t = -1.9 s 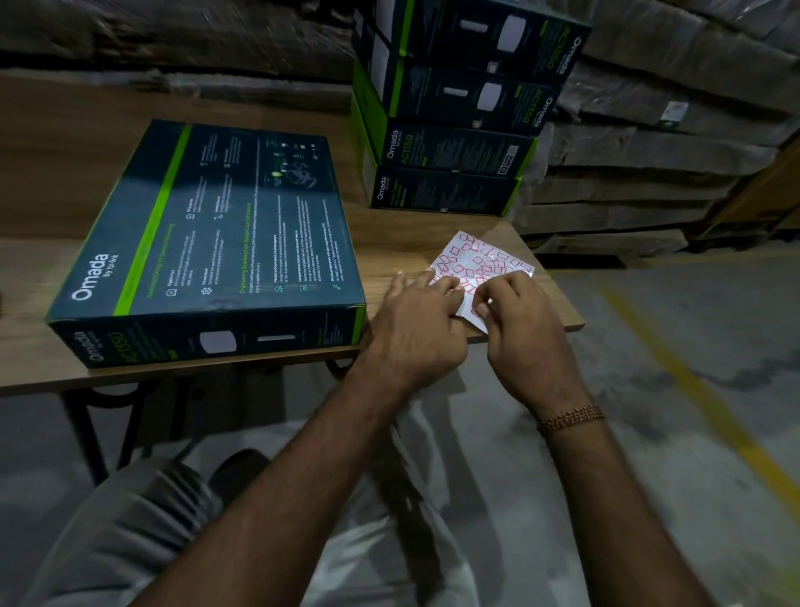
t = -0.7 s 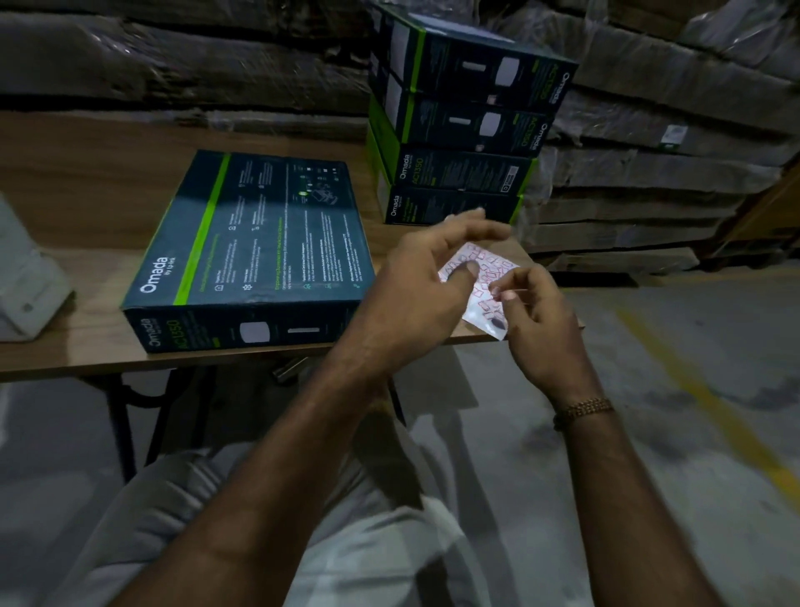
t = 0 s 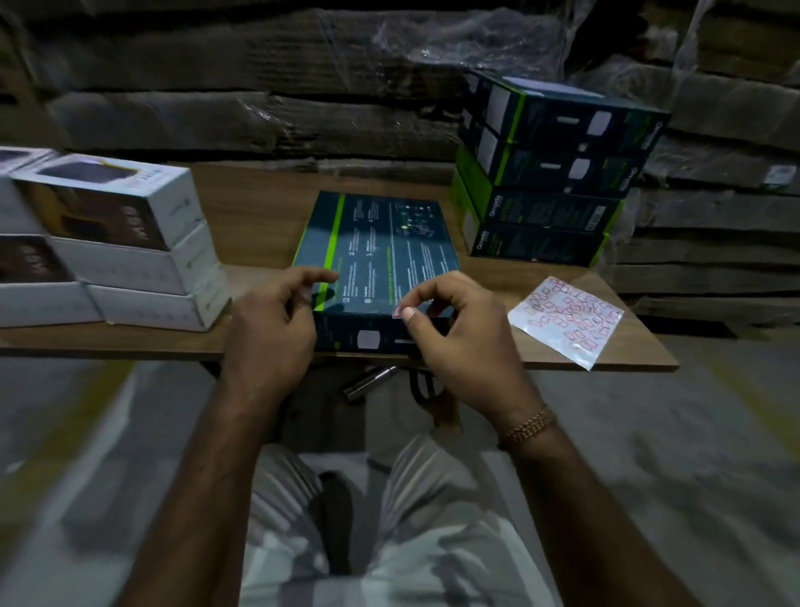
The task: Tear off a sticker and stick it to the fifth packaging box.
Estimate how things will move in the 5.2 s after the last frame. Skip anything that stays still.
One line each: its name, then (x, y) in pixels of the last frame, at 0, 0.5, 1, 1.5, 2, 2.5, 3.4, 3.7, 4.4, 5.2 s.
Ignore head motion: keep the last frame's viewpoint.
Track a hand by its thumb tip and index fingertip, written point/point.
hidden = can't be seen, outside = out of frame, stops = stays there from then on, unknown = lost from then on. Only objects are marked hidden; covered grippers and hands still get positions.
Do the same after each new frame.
small red-bordered sticker: (398, 313) (375, 315) stops
left hand: (302, 289)/(334, 273) (336, 303)/(347, 280) (341, 314)/(348, 283) (356, 322)/(352, 283) (354, 328)/(352, 284) (354, 332)/(350, 286) (356, 340)/(350, 290) (351, 343)/(348, 287) stops
right hand: (409, 309)/(407, 314) (385, 313)/(382, 315) (377, 314)/(381, 315) (379, 314)/(383, 315) (377, 314)/(380, 311) (381, 313)/(396, 310) (380, 315)/(380, 304) (380, 332)/(381, 302) (373, 313)/(376, 302) (379, 322)/(381, 304)

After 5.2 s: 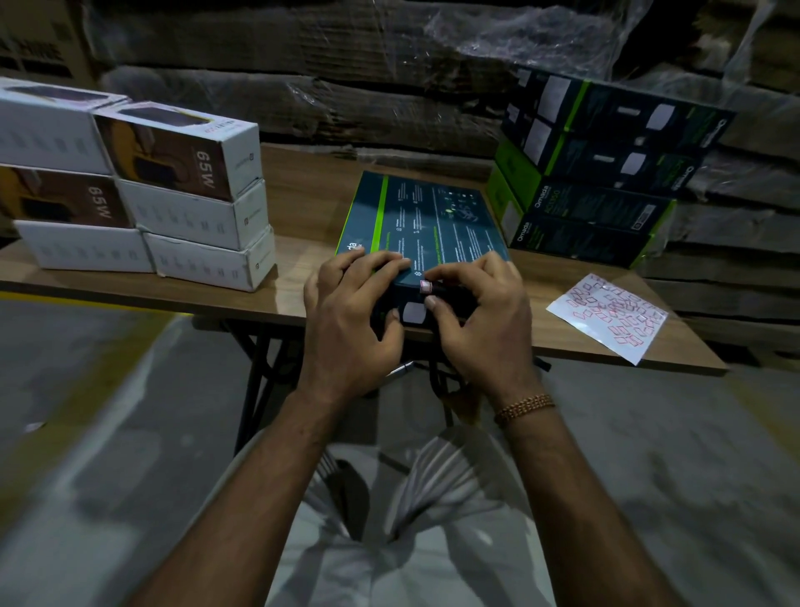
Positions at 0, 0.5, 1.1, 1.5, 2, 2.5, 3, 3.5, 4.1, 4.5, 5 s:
dark teal Omada box with green stripe: (422, 238) (424, 238) (425, 239) (424, 239) (424, 240) (424, 239) (425, 236) (428, 240) (407, 260) (422, 263) (452, 265)
left hand: (393, 317)/(400, 259) (388, 324)/(400, 259) (392, 327)/(400, 258) (392, 327)/(400, 258) (390, 327)/(401, 258) (391, 326)/(401, 259) (395, 298)/(397, 254) (356, 246)/(335, 222) (327, 263)/(333, 255) (401, 303)/(319, 310) (392, 264)/(343, 265)
right hand: (429, 293)/(433, 275) (428, 295)/(433, 276) (435, 286)/(430, 268) (424, 288)/(436, 268) (430, 291)/(437, 267) (438, 293)/(434, 271) (433, 305)/(436, 262) (412, 300)/(411, 264) (454, 305)/(457, 269) (454, 321)/(447, 282) (579, 278)/(613, 241)

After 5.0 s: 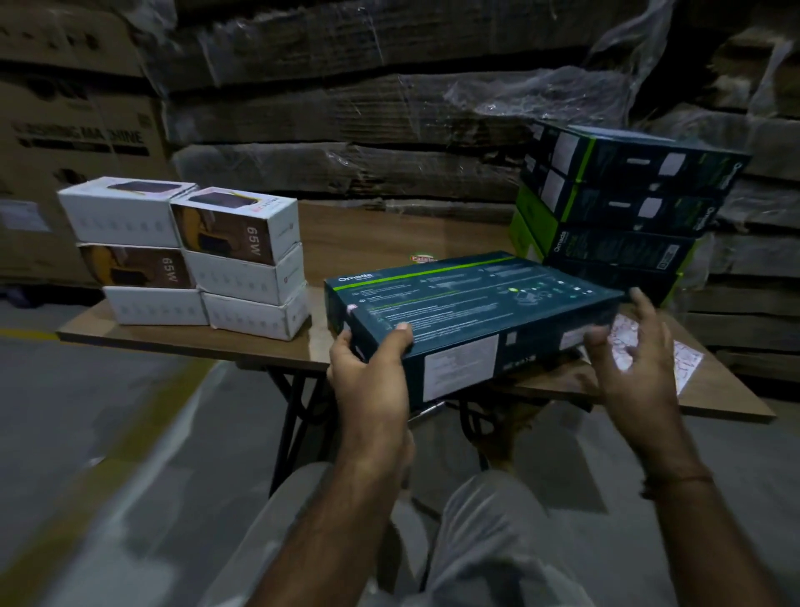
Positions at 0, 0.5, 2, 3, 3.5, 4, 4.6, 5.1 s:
dark teal Omada box with green stripe: (469, 315) (446, 294) (450, 294) (439, 297) stops
white sheet of red-bordered stickers: (662, 355) (662, 355) (662, 355) (662, 355) (662, 355) (646, 347) (608, 344) (612, 343)
left hand: (411, 318)/(368, 317) (362, 260)/(321, 289) (363, 261)/(397, 273) (465, 307)/(464, 295) (594, 370)/(593, 330) (586, 369)/(576, 323) (591, 372)/(586, 351) (592, 373)/(592, 346)
right hand: (591, 327)/(627, 288) (532, 347)/(575, 284) (490, 353)/(518, 286) (519, 381)/(537, 333) (668, 371)/(652, 352) (648, 379)/(623, 353) (645, 366)/(616, 341) (634, 369)/(618, 365)

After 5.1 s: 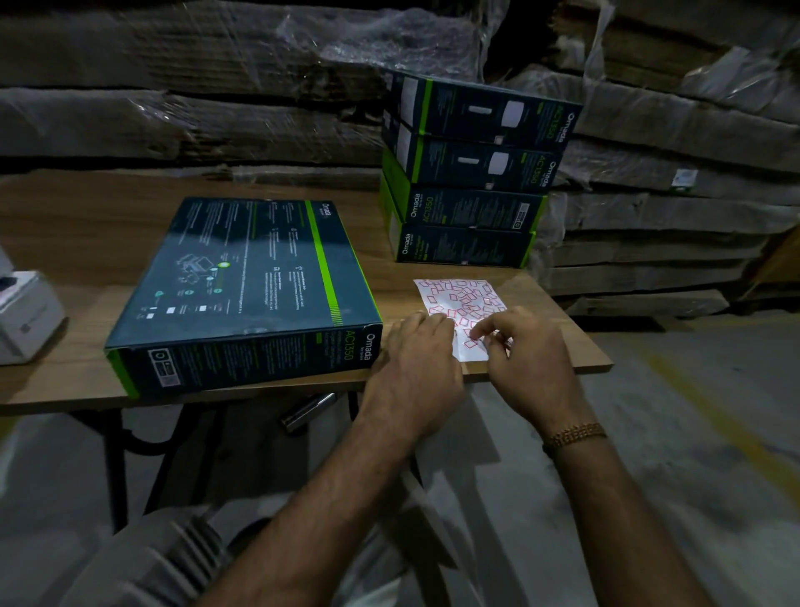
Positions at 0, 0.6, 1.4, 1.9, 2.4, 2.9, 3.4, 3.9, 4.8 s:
white sheet of red-bordered stickers: (465, 314) (453, 319) (436, 313) (434, 313) (431, 312) (432, 312) (432, 313) (433, 313) (396, 330)
left hand: (449, 350)/(450, 319) (450, 349)/(450, 331) (452, 353)/(468, 334) (457, 352)/(464, 322) (457, 353)/(461, 327) (458, 352)/(461, 325) (459, 348)/(463, 326) (458, 350)/(462, 322) (421, 310)/(443, 287)
right hand: (492, 337)/(476, 335) (484, 332)/(478, 324) (506, 329)/(494, 319) (494, 335)/(480, 330) (494, 333)/(484, 322) (483, 325)/(486, 325) (493, 328)/(489, 331) (493, 328)/(490, 335) (504, 323)/(495, 332)

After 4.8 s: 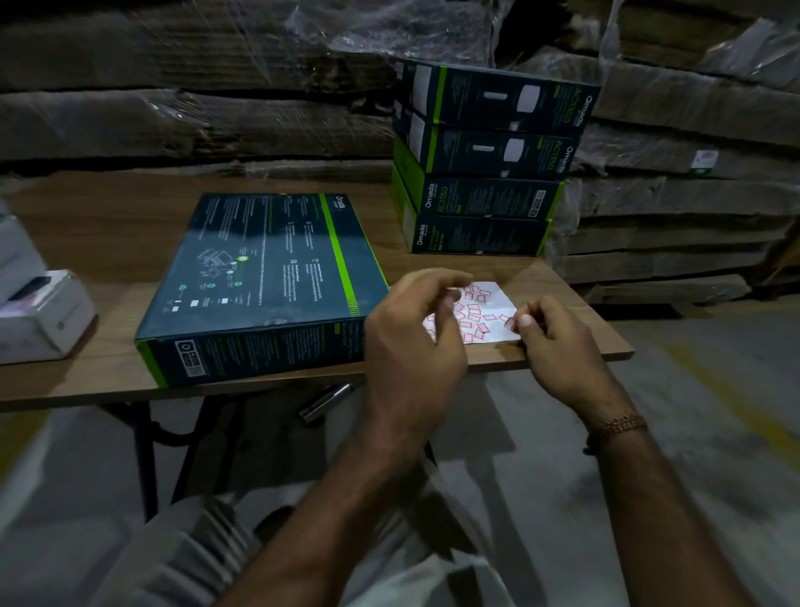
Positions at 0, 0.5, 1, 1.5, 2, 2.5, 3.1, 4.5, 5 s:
dark teal Omada box with green stripe: (269, 278) (269, 278) (241, 267) stops
small red-bordered sticker: (511, 324) (433, 310) (266, 329) (266, 330) (267, 327) (262, 329) stops
left hand: (441, 300)/(463, 277) (234, 307)/(245, 284) (209, 334)/(224, 299) (249, 336)/(229, 297) (255, 332)/(228, 292) (254, 337)/(228, 293) (251, 339)/(227, 293) (251, 335)/(228, 288) (249, 336)/(232, 307)
right hand: (523, 312)/(514, 321) (440, 310)/(442, 309) (273, 319)/(275, 324) (272, 320)/(275, 323) (273, 319)/(273, 320) (269, 318)/(268, 320) (267, 315)/(267, 318) (261, 316)/(268, 317) (296, 325)/(274, 321)

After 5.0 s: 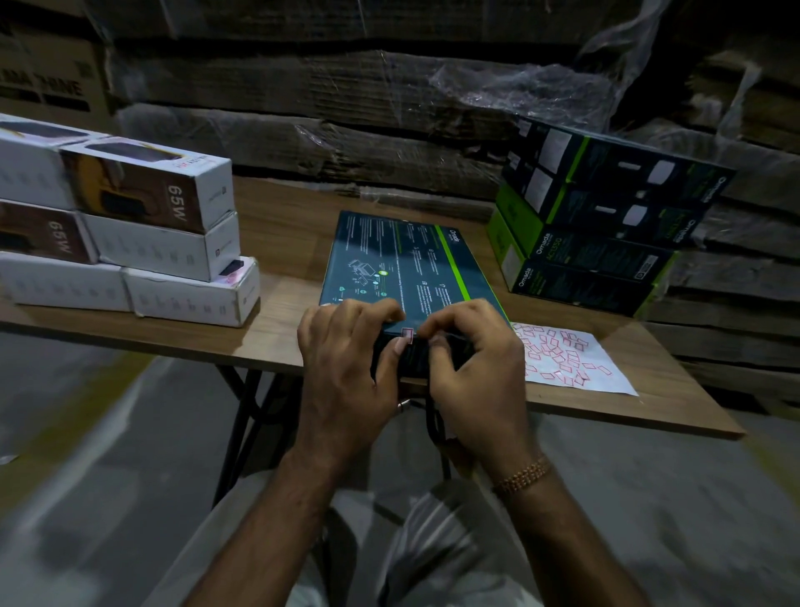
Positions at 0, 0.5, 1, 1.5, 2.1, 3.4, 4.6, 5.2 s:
dark teal Omada box with green stripe: (406, 280) (407, 281) (407, 280) (409, 281) (410, 283) (409, 285) (409, 284) (419, 292)
left hand: (398, 339)/(392, 312) (395, 342)/(392, 318) (388, 356)/(362, 287) (390, 359)/(353, 279) (389, 363)/(363, 282) (387, 363)/(362, 288) (385, 364)/(365, 288) (387, 318)/(367, 252)
right hand: (439, 338)/(427, 331) (418, 339)/(411, 329) (409, 344)/(413, 320) (405, 344)/(405, 320) (408, 352)/(408, 317) (405, 339)/(410, 327) (409, 346)/(414, 317) (414, 382)/(424, 326)

